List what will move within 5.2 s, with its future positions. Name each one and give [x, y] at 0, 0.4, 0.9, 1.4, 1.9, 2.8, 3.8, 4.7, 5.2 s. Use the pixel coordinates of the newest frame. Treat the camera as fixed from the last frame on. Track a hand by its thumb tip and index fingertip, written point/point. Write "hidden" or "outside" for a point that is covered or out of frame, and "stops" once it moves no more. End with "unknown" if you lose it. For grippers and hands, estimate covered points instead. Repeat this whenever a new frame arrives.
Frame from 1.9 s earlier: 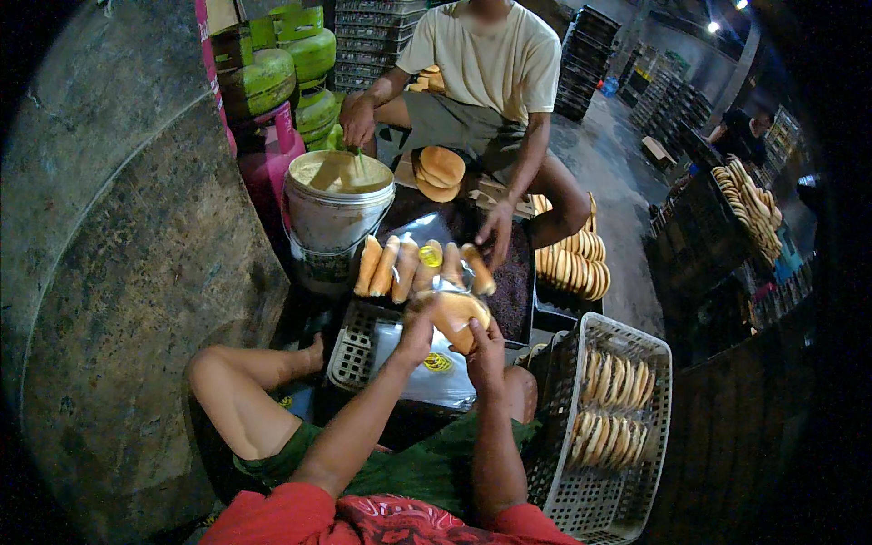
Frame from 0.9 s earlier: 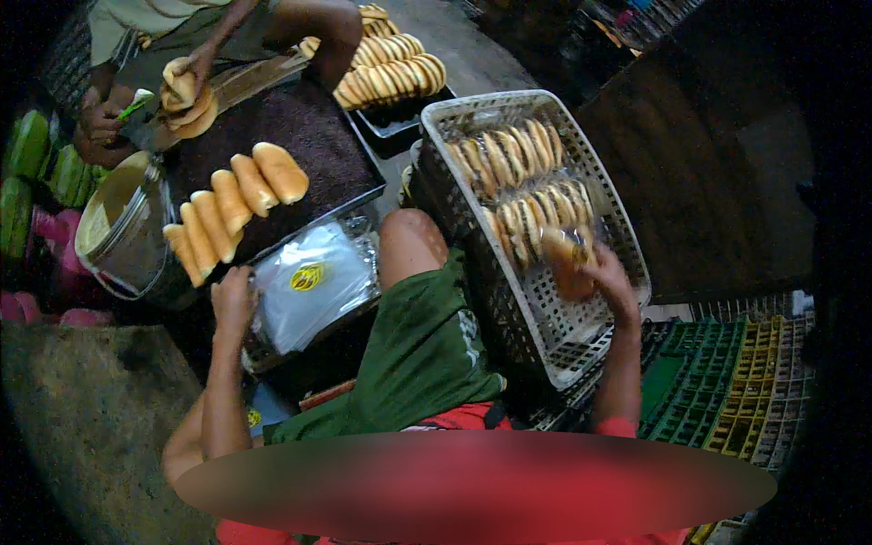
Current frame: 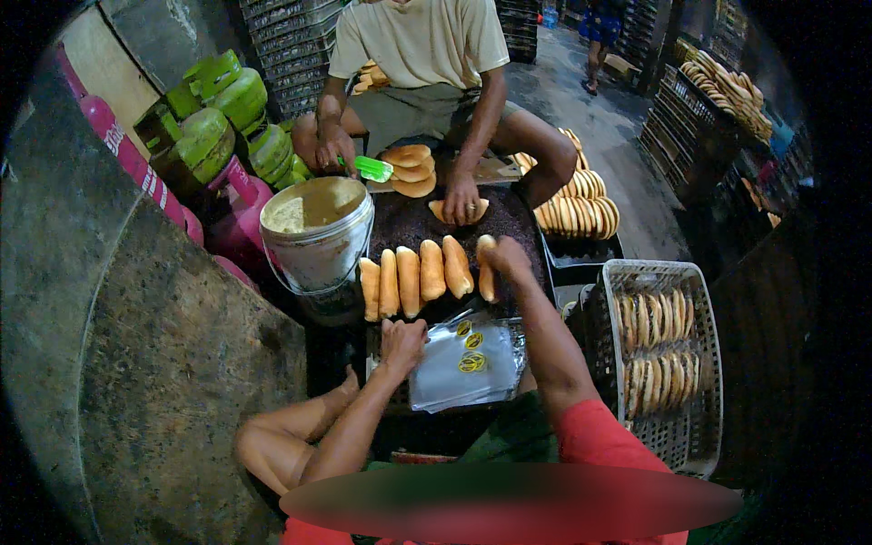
filled bun: [486, 267] [500, 298] [479, 309] [451, 326] [497, 308] [647, 392] hidden hidden hidden
filled bun: [458, 211] [458, 211] [458, 211] [458, 211] [458, 211] [458, 211] [476, 329] [478, 337] [474, 322]
clear plastic bag with yellow logo: [447, 335] [418, 281] [427, 287] [407, 274] [504, 297] [646, 392] hidden hidden hidden
clear plastic bag with yellow logo: hidden hidden hidden hidden hidden [445, 343] [395, 280] [436, 265] [480, 300]
left hand: [421, 340]/[420, 336] [408, 304]/[414, 308] [433, 299]/[446, 296] [422, 301]/[433, 294] [532, 337]/[533, 328] [413, 343]/[413, 338] [425, 294]/[439, 287] [465, 310]/[464, 301] [480, 317]/[481, 311]
right hand: [487, 252]/[500, 247] [516, 284]/[521, 289] [507, 308]/[498, 306] [484, 329]/[474, 321] [576, 322]/[578, 313] [638, 385]/[649, 375] [486, 337]/[493, 322] [499, 330]/[488, 331] [506, 355]/[507, 349]

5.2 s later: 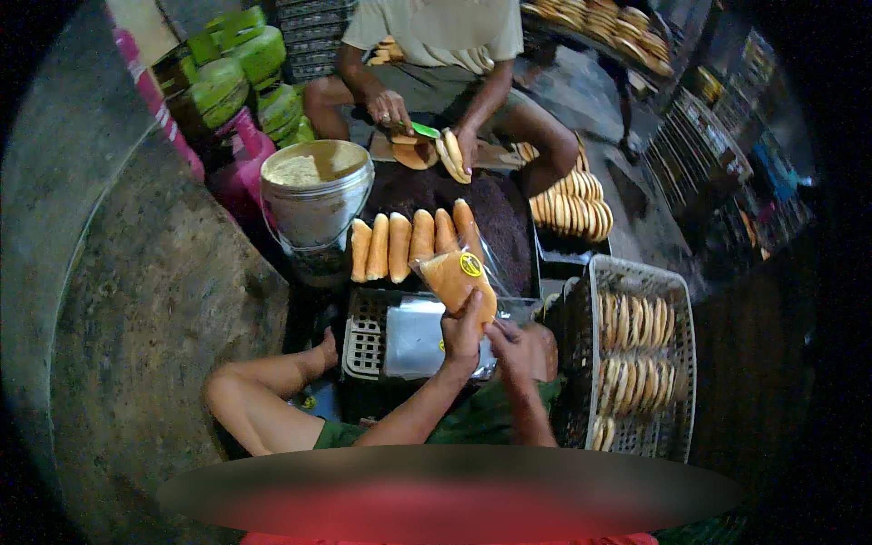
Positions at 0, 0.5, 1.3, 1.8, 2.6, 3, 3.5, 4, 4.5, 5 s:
filled bun: [459, 285] [663, 380] hidden hidden hidden hidden hidden hidden hidden hidden
filled bun: [452, 155] [452, 155] [488, 230] [518, 243] [466, 289] [458, 290] [445, 276] [641, 350] [624, 438] hidden
clear plastic bag with yellow logo: [466, 272] [662, 379] hidden hidden hidden hidden hidden hidden hidden hidden
clear plastic bag with yellow logo: hidden [434, 303] [317, 253] [352, 249] [396, 250] [393, 247] [448, 265] [640, 351] [616, 442] hidden
clear plastic bag with yellow logo: hidden hidden hidden hidden hidden hidden hidden hidden [420, 317] [388, 221]
left hand: [464, 288]/[466, 284] [414, 314]/[393, 292] [336, 283]/[346, 289] [383, 268]/[387, 271] [414, 270]/[433, 272] [435, 276]/[442, 275] [442, 276]/[451, 273] [449, 322]/[444, 299] [400, 292]/[397, 288] [368, 263]/[377, 276]
right hand: [485, 330]/[486, 325] [657, 396]/[669, 383] [489, 239]/[503, 240] [538, 246]/[545, 235] [491, 313]/[496, 297] [467, 320]/[465, 309] [467, 313]/[467, 299] [641, 373]/[646, 366] [630, 432]/[637, 435] [574, 322]/[585, 314]

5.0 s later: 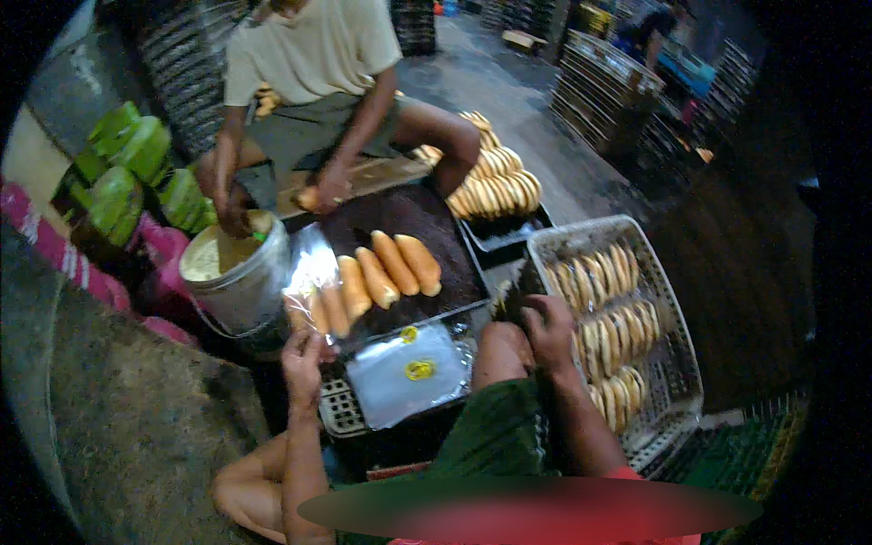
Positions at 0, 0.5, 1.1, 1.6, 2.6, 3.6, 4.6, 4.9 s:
filled bun: [418, 263] [444, 258] [429, 301] [396, 328] [683, 361] hidden hidden hidden
filled bun: hidden hidden [366, 227] [366, 227] [366, 227] [366, 227] [399, 322] [392, 330]
clear plastic bag with yellow logo: [311, 283] [291, 303] [356, 297] [338, 295] [681, 361] hidden hidden hidden
clear plastic bag with yellow logo: hidden hidden hidden hidden [389, 335] [300, 301] [323, 300] [319, 300]
left hand: [307, 333]/[321, 341] [308, 330]/[316, 330] [371, 300]/[389, 293] [358, 318]/[366, 307] [363, 351]/[355, 340] [321, 330]/[331, 334] [355, 308]/[367, 294] [367, 308]/[371, 301]
right hand: [533, 310]/[541, 298] [457, 239]/[458, 244] [447, 307]/[449, 292] [427, 334]/[419, 319] [669, 362]/[682, 359] [492, 267]/[498, 250] [435, 324]/[436, 302] [426, 335]/[429, 311]

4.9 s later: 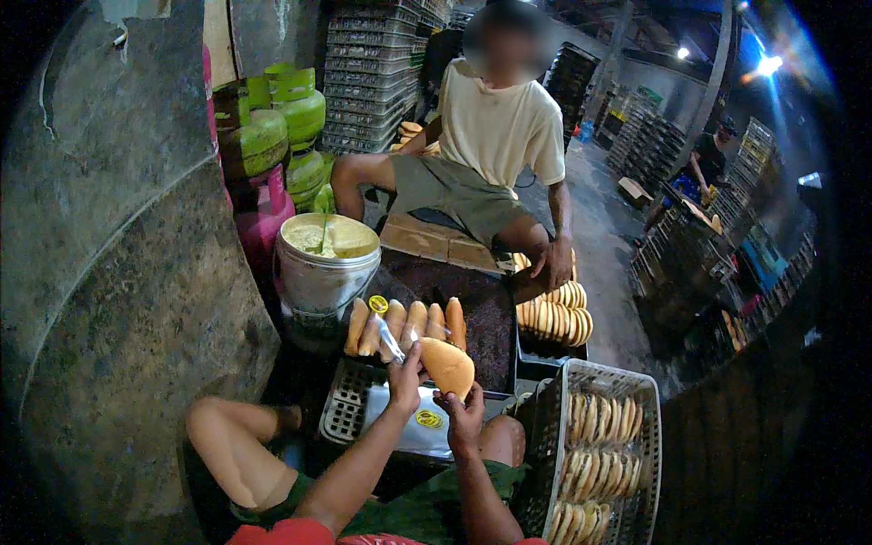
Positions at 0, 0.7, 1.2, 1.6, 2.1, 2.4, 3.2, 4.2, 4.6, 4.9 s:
filled bun: [447, 367] [420, 354] [672, 470] [608, 512] hidden hidden hidden hidden hidden hidden
filled bun: [455, 323] [455, 323] [455, 323] [455, 323] [454, 326] [465, 333] [444, 348] [452, 360] [434, 360] [411, 363]
clear plastic bag with yellow logo: [386, 322] [410, 344] [659, 474] [597, 518] hidden hidden hidden hidden hidden hidden
clear plastic bag with yellow logo: hidden hidden hidden hidden [399, 353] [368, 340] [344, 319] [388, 323] [409, 313] [378, 327]
left hand: [420, 349]/[424, 346] [416, 359]/[427, 354] [391, 396]/[392, 380] [383, 391]/[381, 380] [376, 355]/[373, 360] [358, 354]/[359, 353] [366, 325]/[377, 327] [417, 344]/[423, 347] [420, 354]/[425, 351] [378, 339]/[389, 333]
right hand: [453, 394]/[464, 378] [460, 391]/[468, 386] [643, 482]/[658, 481] [612, 507]/[622, 515] [462, 326]/[478, 323] [476, 316]/[482, 318] [465, 348]/[464, 339] [467, 366]/[465, 357] [452, 368]/[449, 357] [441, 378]/[435, 370]

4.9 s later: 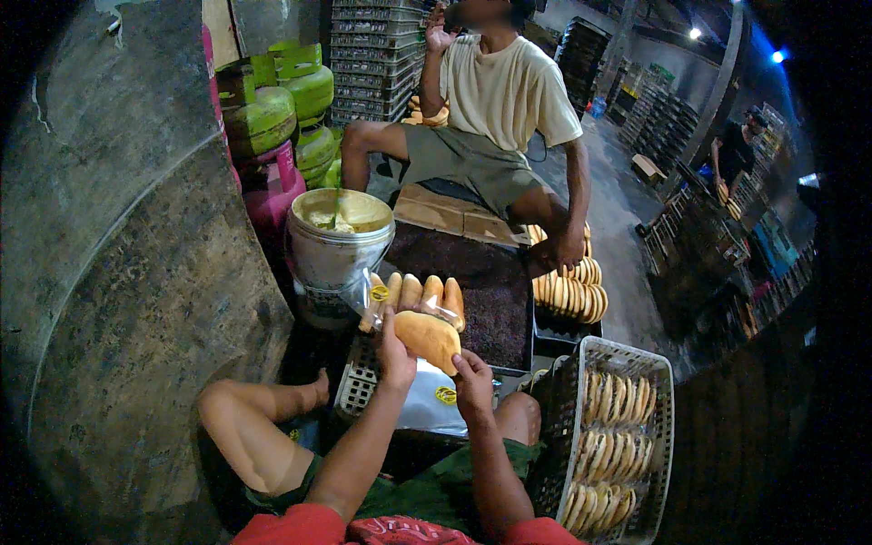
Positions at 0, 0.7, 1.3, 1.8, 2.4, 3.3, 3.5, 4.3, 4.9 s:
filled bun: [428, 339] [591, 410] [625, 497] [634, 495] hidden hidden hidden hidden hidden
filled bun: [452, 302] [452, 302] [452, 302] [452, 302] [452, 302] [469, 320] [468, 318] [451, 324] [482, 330]
clear plastic bag with yellow logo: [394, 302] [594, 403] [625, 497] [634, 495] hidden hidden hidden hidden hidden
clear plastic bag with yellow logo: hidden hidden hidden hidden [426, 382] [382, 279] [366, 291] [442, 302] [484, 321]
left hand: [394, 315]/[405, 308] [481, 395]/[484, 382] [384, 372]/[382, 368] [399, 372]/[404, 352] [413, 360]/[411, 356] [394, 308]/[397, 312] [391, 303]/[398, 304] [451, 324]/[455, 321] [484, 349]/[484, 351]
right hand: [459, 354]/[452, 346] [593, 427]/[605, 414] [630, 498]/[637, 503] [597, 523]/[608, 523] [579, 440]/[586, 441] [488, 316]/[496, 324] [490, 312]/[489, 319] [479, 342]/[477, 333] [527, 348]/[528, 345]

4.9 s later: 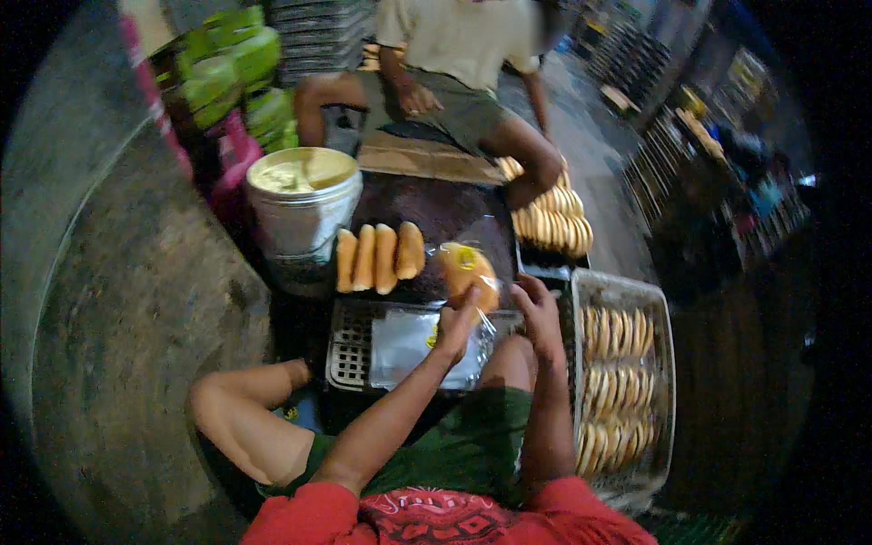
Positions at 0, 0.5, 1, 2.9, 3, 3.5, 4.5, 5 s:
filled bun: [467, 275] [659, 450] [638, 456] hidden hidden hidden hidden hidden
filled bun: [409, 251] [409, 251] [409, 251] [403, 279] [400, 271] [503, 306] [628, 471] hidden
clear plastic bag with yellow logo: [467, 266] [667, 446] [637, 457] hidden hidden hidden hidden hidden
clear plastic bag with yellow logo: hidden [410, 327] [416, 320] [350, 261] [371, 257] [503, 296] [627, 472] hidden
clear plastic bag with yellow logo: hidden hidden hidden hidden hidden hidden [404, 283] [303, 244]
left hand: [472, 295]/[471, 297] [392, 335]/[391, 310] [391, 318]/[388, 312] [382, 268]/[389, 262] [392, 267]/[395, 260] [493, 334]/[493, 333] [388, 297]/[383, 295] [311, 276]/[316, 275]
right hand: [517, 289]/[518, 286] [660, 440]/[665, 447] [640, 436]/[658, 445] [431, 289]/[426, 281] [425, 291]/[422, 286] [521, 309]/[519, 304] [649, 461]/[665, 462] [401, 255]/[423, 249]

